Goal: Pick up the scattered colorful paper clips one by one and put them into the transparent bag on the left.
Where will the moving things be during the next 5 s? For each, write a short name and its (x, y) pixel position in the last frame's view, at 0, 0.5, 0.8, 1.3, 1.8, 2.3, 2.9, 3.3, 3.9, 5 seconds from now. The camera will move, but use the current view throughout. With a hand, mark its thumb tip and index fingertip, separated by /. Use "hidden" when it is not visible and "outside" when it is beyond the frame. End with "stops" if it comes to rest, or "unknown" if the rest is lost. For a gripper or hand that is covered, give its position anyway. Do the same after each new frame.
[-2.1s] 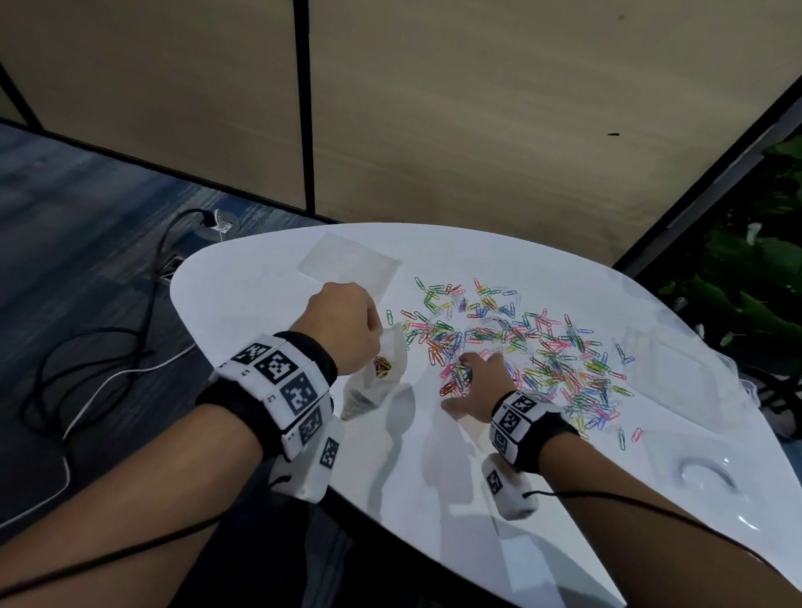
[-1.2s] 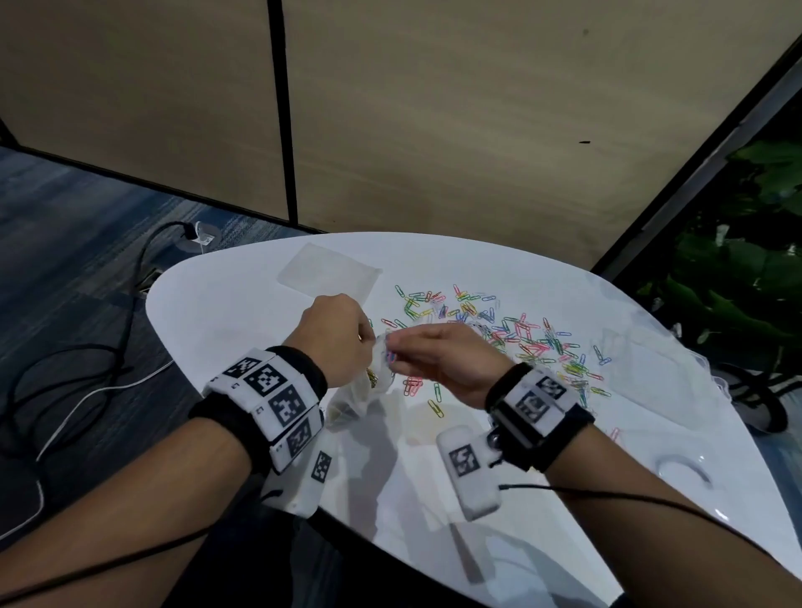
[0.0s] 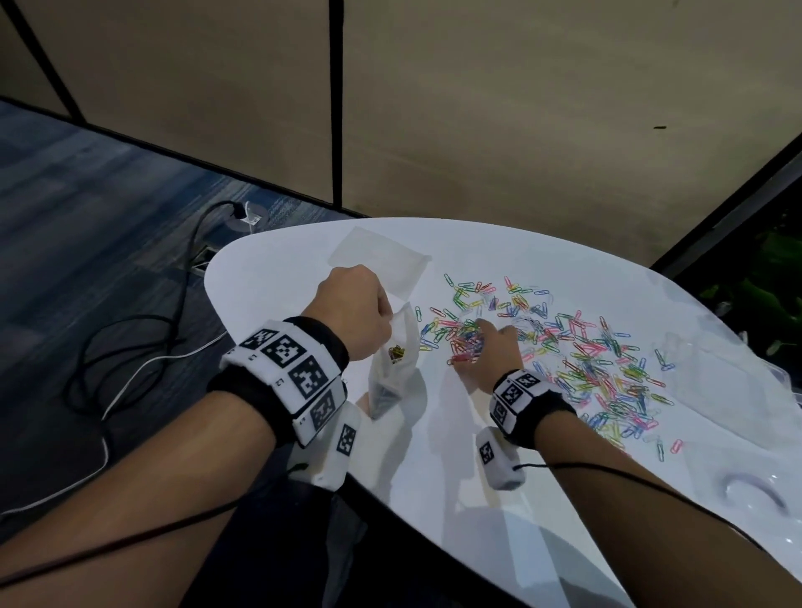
small transparent plastic bag: (393, 362) (391, 366) (394, 364) (396, 386) (398, 377) (392, 362) (360, 344) (374, 352) (408, 385) (393, 355)
pinch of colorful paper clips: (469, 343) (485, 347) (461, 310) (422, 339) hidden hidden hidden hidden hidden hidden
pinch of colorful paper clips: hidden hidden hidden hidden hidden (442, 337) (457, 363) (465, 376) (420, 344) hidden
left hand: (378, 318)/(390, 324) (381, 317)/(392, 326) (387, 316)/(397, 325) (408, 328)/(420, 337) (403, 321)/(414, 328) (375, 312)/(389, 320) (351, 309)/(365, 314) (367, 313)/(380, 319) (402, 328)/(414, 341) (377, 310)/(389, 324)
right hand: (456, 362)/(477, 326) (489, 340)/(489, 342) (467, 304)/(458, 305) (418, 353)/(413, 358) (425, 351)/(414, 344) (461, 320)/(431, 319) (417, 354)/(411, 334) (472, 361)/(467, 371) (422, 332)/(417, 328) (485, 378)/(463, 347)

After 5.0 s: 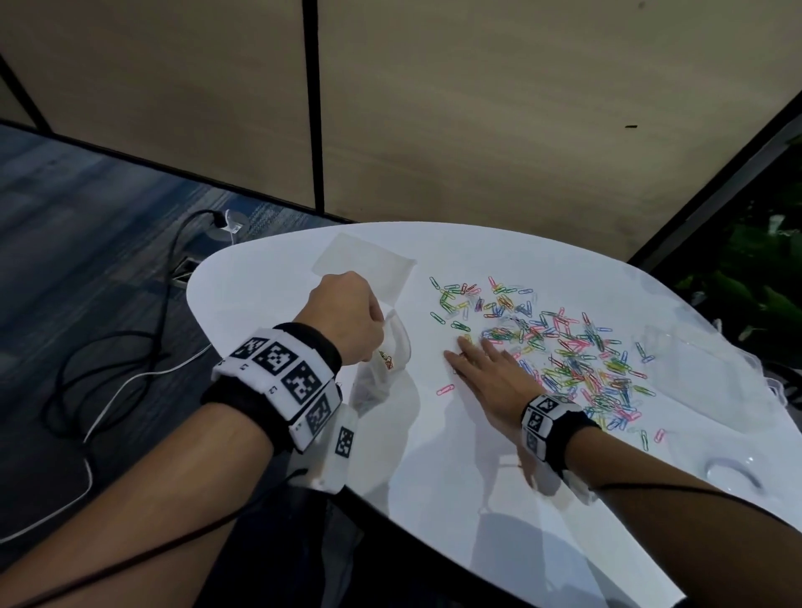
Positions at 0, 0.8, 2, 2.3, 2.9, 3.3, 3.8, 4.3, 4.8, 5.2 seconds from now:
small transparent plastic bag: (382, 364) (400, 367) (390, 368) (388, 369) (413, 372) (438, 391) (432, 377) (424, 374) (434, 377) (447, 379)
pinch of colorful paper clips: hidden hidden hidden hidden (500, 324) (459, 352) hidden hidden hidden hidden
left hand: (365, 320)/(377, 333) (383, 326)/(395, 336) (381, 326)/(395, 331) (377, 329)/(393, 331) (410, 331)/(421, 337) (435, 334)/(446, 345) (420, 328)/(432, 334) (404, 330)/(418, 334) (423, 329)/(435, 336) (443, 335)/(455, 341)
right hand: (474, 379)/(451, 350) (436, 326)/(429, 323) (443, 401)/(436, 362) (477, 376)/(468, 339) (511, 323)/(509, 313) (453, 359)/(456, 349) (476, 320)/(461, 318) (465, 430)/(464, 382) (512, 395)/(509, 399) (546, 342)/(548, 336)

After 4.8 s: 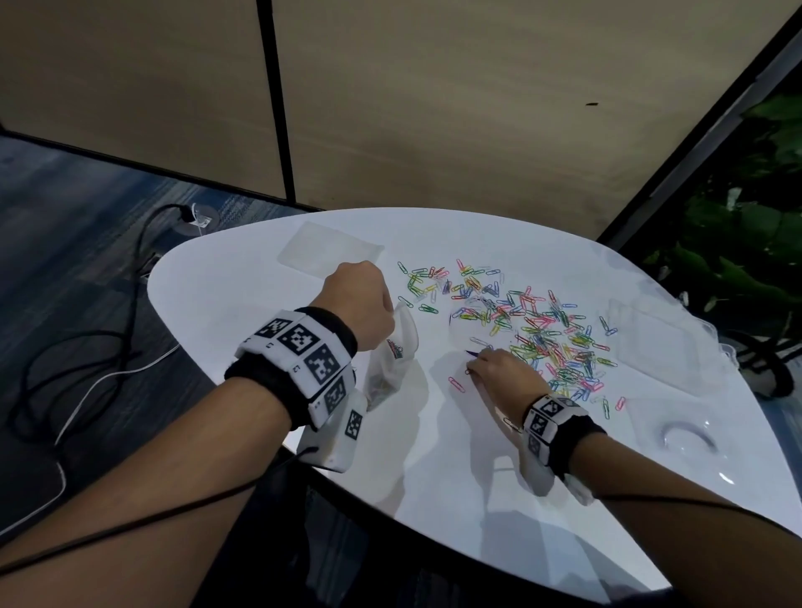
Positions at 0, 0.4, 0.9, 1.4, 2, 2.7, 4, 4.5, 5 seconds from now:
small transparent plastic bag: (391, 357) (404, 358) (409, 374) (402, 358) (406, 358) (418, 366) (422, 364) (426, 370) (444, 367)
pinch of colorful paper clips: hidden hidden hidden hidden hidden hidden hidden (526, 393) (539, 355)
left hand: (379, 310)/(392, 317) (398, 315)/(412, 320) (409, 320)/(425, 324) (391, 312)/(405, 317) (397, 312)/(410, 317) (414, 322)/(427, 326) (416, 321)/(428, 325) (422, 325)/(434, 330) (445, 323)/(452, 331)
right hand: (478, 372)/(476, 377) (506, 319)/(509, 313) (427, 339)/(419, 346) (456, 422)/(442, 381) (471, 368)/(472, 349) (518, 388)/(512, 400) (485, 421)/(480, 394) (533, 432)/(520, 409) (551, 344)/(544, 348)

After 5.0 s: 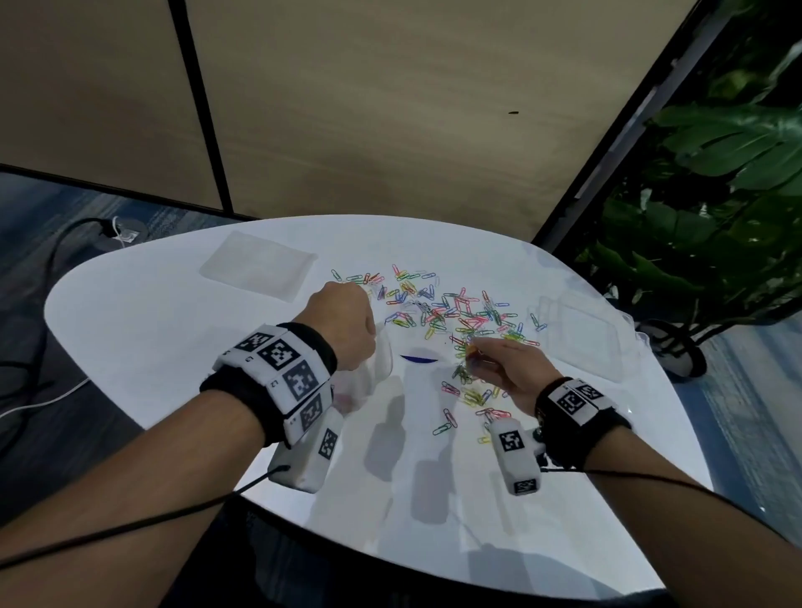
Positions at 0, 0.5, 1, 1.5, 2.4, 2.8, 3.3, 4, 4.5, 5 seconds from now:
small transparent plastic bag: (363, 375) (420, 391) (413, 392) (397, 371) (390, 371) (385, 384) (381, 387) (375, 378) (380, 374) (390, 371)
pinch of colorful paper clips: (466, 355) (448, 359) hidden hidden hidden hidden hidden hidden hidden hidden
pinch of colorful paper clips: hidden hidden hidden (482, 397) (456, 329) (408, 353) hidden hidden hidden hidden
pinch of colorful paper clips: hidden hidden hidden hidden hidden hidden hidden (451, 370) (457, 365) (434, 318)
left hand: (362, 329)/(372, 338) (435, 341)/(443, 354) (423, 333)/(437, 341) (390, 322)/(404, 327) (385, 322)/(397, 326) (396, 330)/(408, 334) (393, 329)/(407, 333) (368, 324)/(379, 330) (372, 327)/(388, 329) (387, 326)/(400, 329)
right hand: (476, 344)/(471, 348) (443, 368)/(434, 366) (447, 361)/(428, 351) (452, 423)/(486, 377) (461, 323)/(459, 318) (413, 356)/(409, 340) (407, 367)/(393, 379) (440, 377)/(460, 349) (467, 365)/(459, 373) (445, 314)/(437, 312)

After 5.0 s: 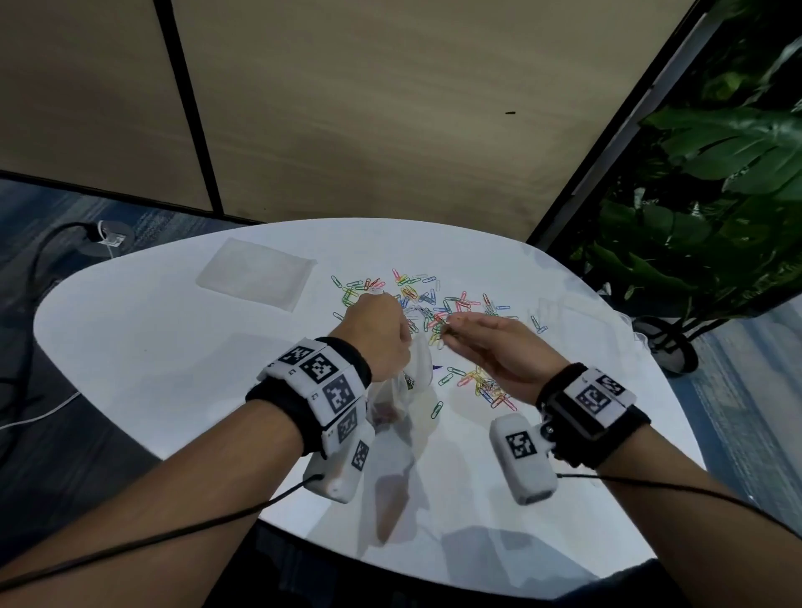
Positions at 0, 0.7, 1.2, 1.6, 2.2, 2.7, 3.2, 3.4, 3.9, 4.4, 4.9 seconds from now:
pinch of colorful paper clips: hidden (513, 392) (486, 374) (463, 329) (428, 354) hidden hidden hidden hidden hidden hidden
pinch of colorful paper clips: hidden hidden hidden hidden hidden hidden hidden (497, 376) (472, 362) (433, 333) hidden
right hand: (454, 325)/(445, 322) (513, 420)/(526, 375) (492, 375)/(494, 385) (471, 318)/(463, 319) (410, 366)/(405, 362) (416, 357)/(398, 361) (473, 370)/(471, 351) (491, 424)/(507, 385) (478, 363)/(475, 363) (439, 328)/(429, 329) (416, 355)/(405, 348)

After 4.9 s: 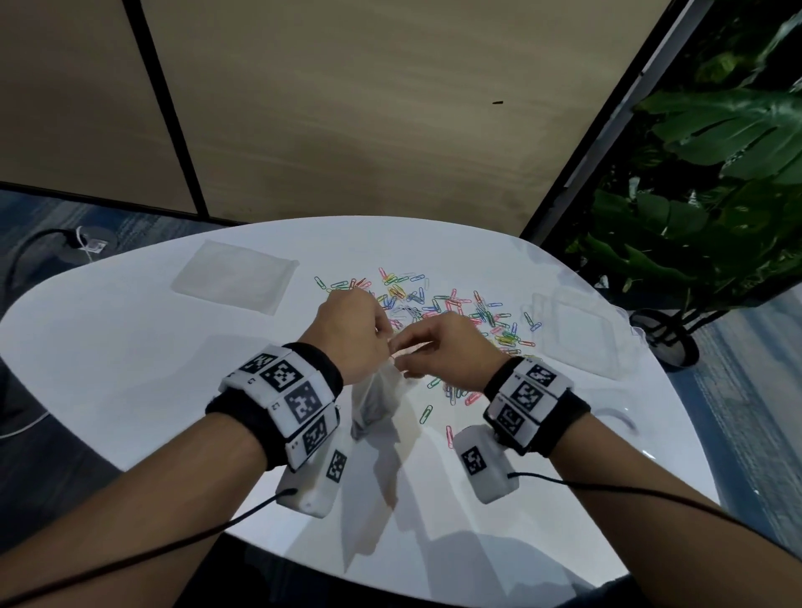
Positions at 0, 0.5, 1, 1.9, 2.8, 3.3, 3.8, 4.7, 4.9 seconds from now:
small transparent plastic bag: (376, 395) (378, 385) (371, 385) (374, 400) (375, 384) (367, 392) (371, 398) (371, 381) (370, 379)
pinch of colorful paper clips: hidden hidden hidden (508, 342) (492, 345) (465, 320) hidden hidden hidden
left hand: (382, 332)/(392, 337) (367, 329)/(385, 332) (367, 329)/(380, 333) (383, 344)/(399, 352) (364, 330)/(385, 332) (368, 328)/(383, 332) (377, 337)/(396, 342) (361, 331)/(378, 334) (360, 330)/(376, 332)
right hand: (399, 359)/(388, 351) (494, 319)/(515, 310) (477, 319)/(472, 324) (396, 363)/(384, 359) (505, 353)/(490, 340) (469, 319)/(465, 318) (394, 365)/(383, 359) (434, 440)/(469, 404) (424, 414)/(467, 381)

